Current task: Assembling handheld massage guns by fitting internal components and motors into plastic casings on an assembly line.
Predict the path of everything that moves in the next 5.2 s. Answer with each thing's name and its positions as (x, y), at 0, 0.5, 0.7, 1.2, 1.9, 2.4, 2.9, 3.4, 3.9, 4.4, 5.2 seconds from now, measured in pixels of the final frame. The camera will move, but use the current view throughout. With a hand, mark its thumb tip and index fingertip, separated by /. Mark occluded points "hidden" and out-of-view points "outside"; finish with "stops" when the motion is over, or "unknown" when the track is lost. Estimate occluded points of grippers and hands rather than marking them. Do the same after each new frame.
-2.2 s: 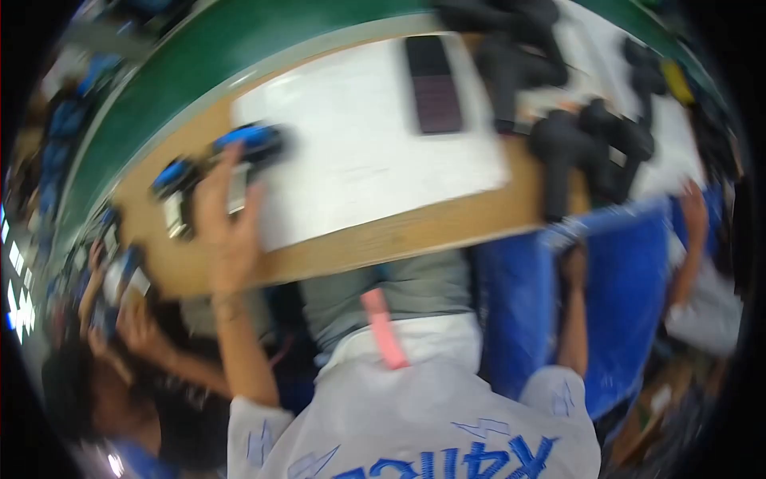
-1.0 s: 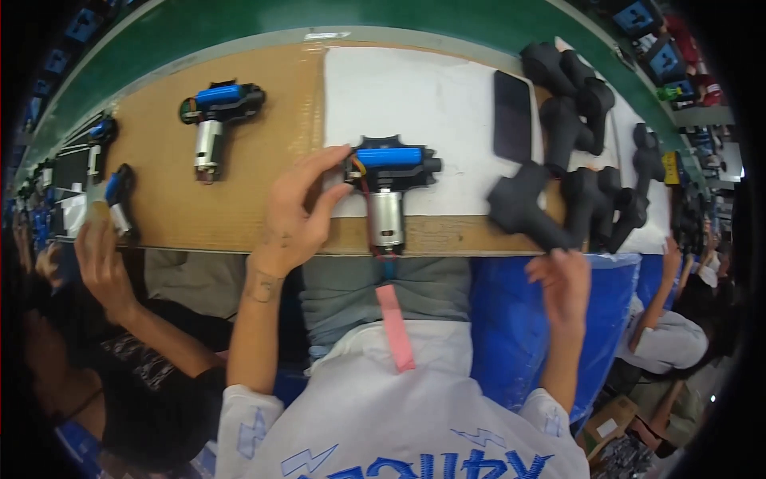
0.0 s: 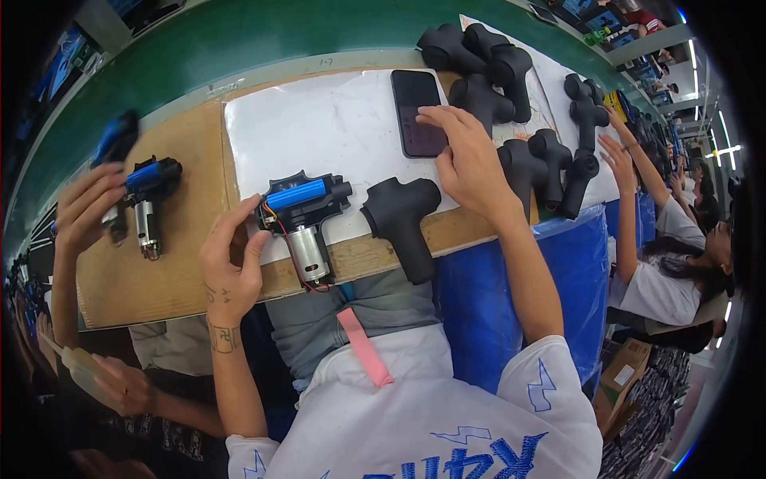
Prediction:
massage gun motor assembly with blue battery: (303, 213) (302, 216) (302, 214) (323, 212) hidden hidden hidden hidden hidden hidden hidden
black massage gun casing: (401, 216) (401, 216) (399, 221) (398, 199) (289, 220) (264, 244) (277, 253) (343, 218) (348, 287) (381, 294) (615, 195)
left hand: (262, 232)/(257, 199) (259, 231)/(252, 196) (258, 230)/(252, 195) (283, 236)/(276, 198) (292, 237)/(282, 208) (272, 235)/(282, 211) (235, 216)/(252, 206) (248, 206)/(258, 196) (333, 276)/(314, 191) (369, 310)/(353, 265) (171, 223)/(149, 198)
right hand: (452, 151)/(427, 112) (427, 250)/(406, 194) (418, 288)/(391, 204) (418, 283)/(406, 155) (377, 291)/(294, 197) (341, 296)/(282, 185) (271, 222)/(248, 163) (391, 239)/(396, 194) (397, 295)/(388, 242) (394, 309)/(385, 259) (614, 210)/(591, 201)

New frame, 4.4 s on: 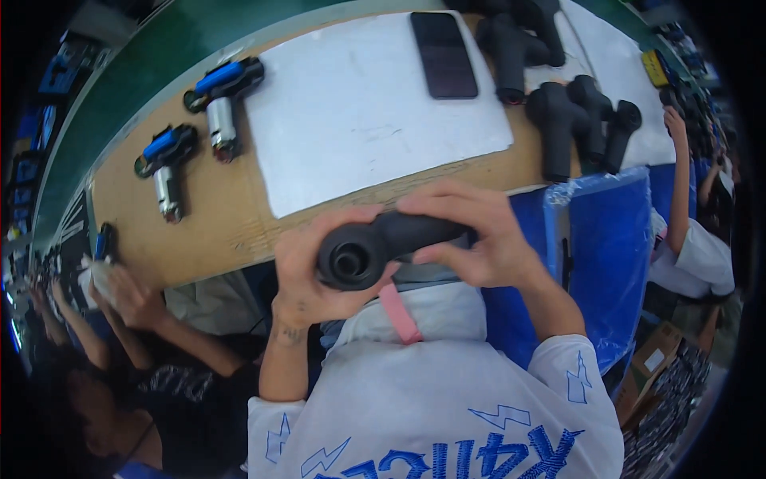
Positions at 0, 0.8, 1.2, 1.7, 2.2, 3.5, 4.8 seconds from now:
black massage gun casing: (383, 243) (659, 154) (649, 125) (649, 125) (649, 125) hidden hidden
massage gun motor assembly with blue battery: (223, 96) (223, 96) (231, 96) (295, 145) (296, 150) (293, 156) (332, 166)
left hand: (390, 265)/(369, 214) (189, 188)/(166, 168) (246, 139)/(216, 107) (311, 217)/(279, 166) (257, 202)/(245, 171) (246, 174)/(239, 142) (299, 188)/(293, 151)
right hand: (418, 264)/(406, 208) (658, 173)/(635, 160) (546, 176)/(549, 158) (460, 89)/(448, 60) (487, 105)/(470, 73) (559, 258)/(566, 249) (477, 187)/(444, 168)

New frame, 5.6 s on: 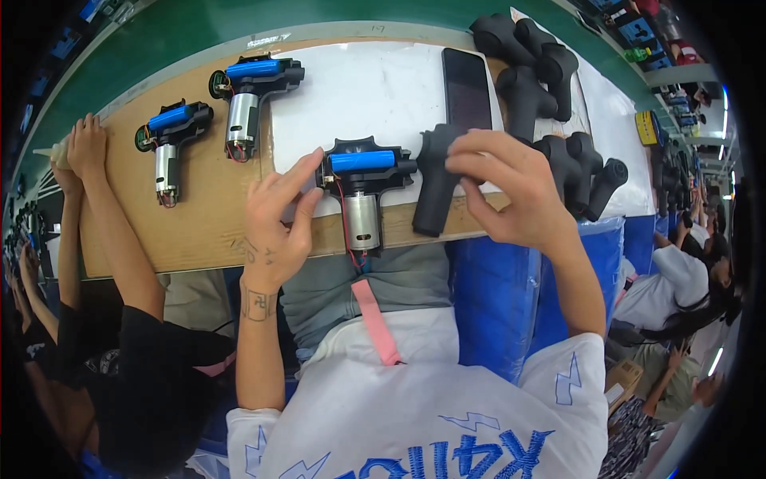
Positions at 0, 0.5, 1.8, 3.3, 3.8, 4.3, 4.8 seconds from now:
black massage gun casing: (440, 168) (439, 175) (375, 184) (417, 226) (417, 266) (593, 159) (619, 163)
left hand: (313, 198)/(319, 156) (318, 202)/(318, 161) (337, 198)/(338, 166) (386, 203)/(387, 191) (427, 290)/(424, 242) (306, 226)/(301, 196) (440, 154)/(445, 114)
right hand: (460, 208)/(453, 182) (432, 242)/(438, 177) (420, 264)/(350, 163) (474, 230)/(449, 214) (445, 290)/(457, 236) (622, 202)/(605, 176) (612, 244)/(603, 238)

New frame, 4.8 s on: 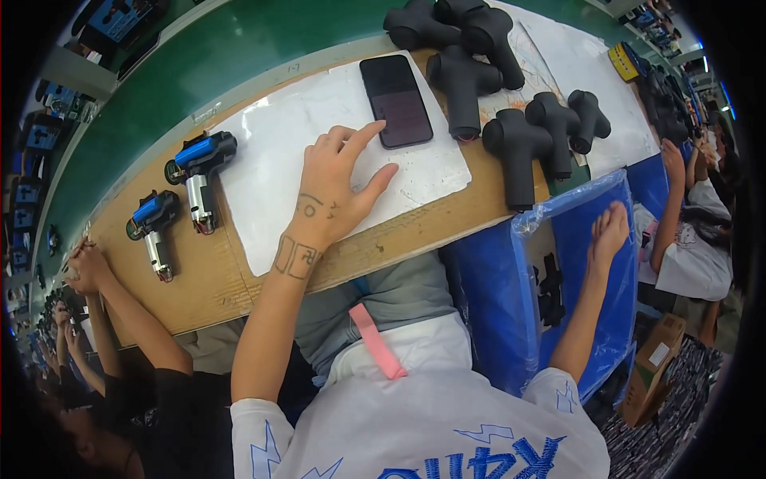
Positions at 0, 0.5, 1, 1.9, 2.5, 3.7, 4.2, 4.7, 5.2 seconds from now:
massage gun motor assembly with blue battery: (200, 168) (200, 168) (200, 168) (200, 168) (200, 168) (304, 221) hidden hidden hidden
black massage gun casing: hidden hidden hidden (469, 206) (414, 228) (399, 232) (305, 219) (307, 221) (315, 215)
left hand: (388, 171)/(381, 129) (396, 175)/(376, 124) (398, 175)/(381, 123) (400, 173)/(377, 129) (245, 217)/(200, 185) (279, 243)/(266, 211) (285, 240)/(271, 208) (285, 240)/(273, 198) (282, 241)/(272, 200)
right hand: (617, 203)/(606, 199) (513, 282)/(524, 267) (514, 263)/(519, 260) (516, 243)/(533, 222) (427, 287)/(431, 249) (427, 300)/(385, 205) (356, 281)/(269, 202) (337, 277)/(283, 204) (430, 135)/(409, 95)

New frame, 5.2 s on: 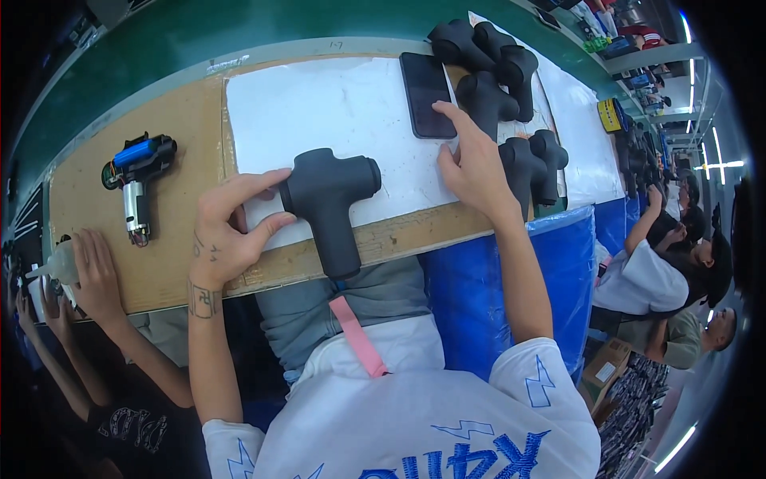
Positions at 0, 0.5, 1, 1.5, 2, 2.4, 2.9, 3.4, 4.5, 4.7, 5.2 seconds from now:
black massage gun casing: (328, 198) (326, 199) (330, 198) (325, 197) (336, 223) (362, 295) (279, 267) (290, 278) (396, 243) (414, 254) (379, 230)
left hand: (284, 219)/(285, 173) (283, 221)/(284, 174) (285, 220)/(285, 174) (283, 220)/(279, 174) (309, 278)/(313, 245) (414, 309)/(403, 278) (330, 285)/(316, 281) (331, 308)/(324, 304) (380, 280)/(353, 232) (377, 299)/(362, 250) (308, 251)/(371, 256)
right hand: (446, 143)/(438, 103) (442, 141)/(435, 99) (446, 134)/(434, 91) (401, 165)/(391, 127) (334, 240)/(310, 168) (353, 225)/(342, 251) (448, 135)/(444, 115) (431, 180)/(428, 144) (433, 230)/(390, 196) (416, 290)/(398, 215) (455, 231)/(423, 188)

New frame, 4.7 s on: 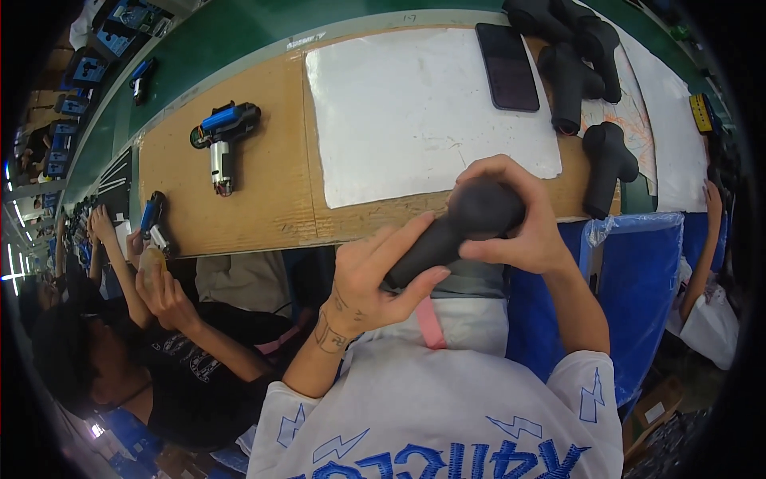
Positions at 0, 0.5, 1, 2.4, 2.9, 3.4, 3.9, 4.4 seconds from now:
black massage gun casing: (469, 219) (443, 194) (477, 275) (622, 137) stops
massage gun motor assembly with blue battery: (142, 77) (142, 77) (142, 77) (142, 77) (238, 44) (269, 38) (375, 129) (401, 164)
black massage gun casing: hidden hidden hidden hidden hidden hidden (611, 308) (521, 154)
left hand: (437, 267)/(427, 214) (375, 209)/(439, 223) (500, 306)/(499, 295) (359, 144)/(356, 120) unknown
right hand: (472, 261)/(465, 182) (513, 201)/(485, 153) (487, 233)/(458, 238) (624, 161)/(622, 158) (626, 260)/(619, 276) (621, 345)/(623, 341) (634, 279)/(633, 275) (557, 213)/(562, 187)

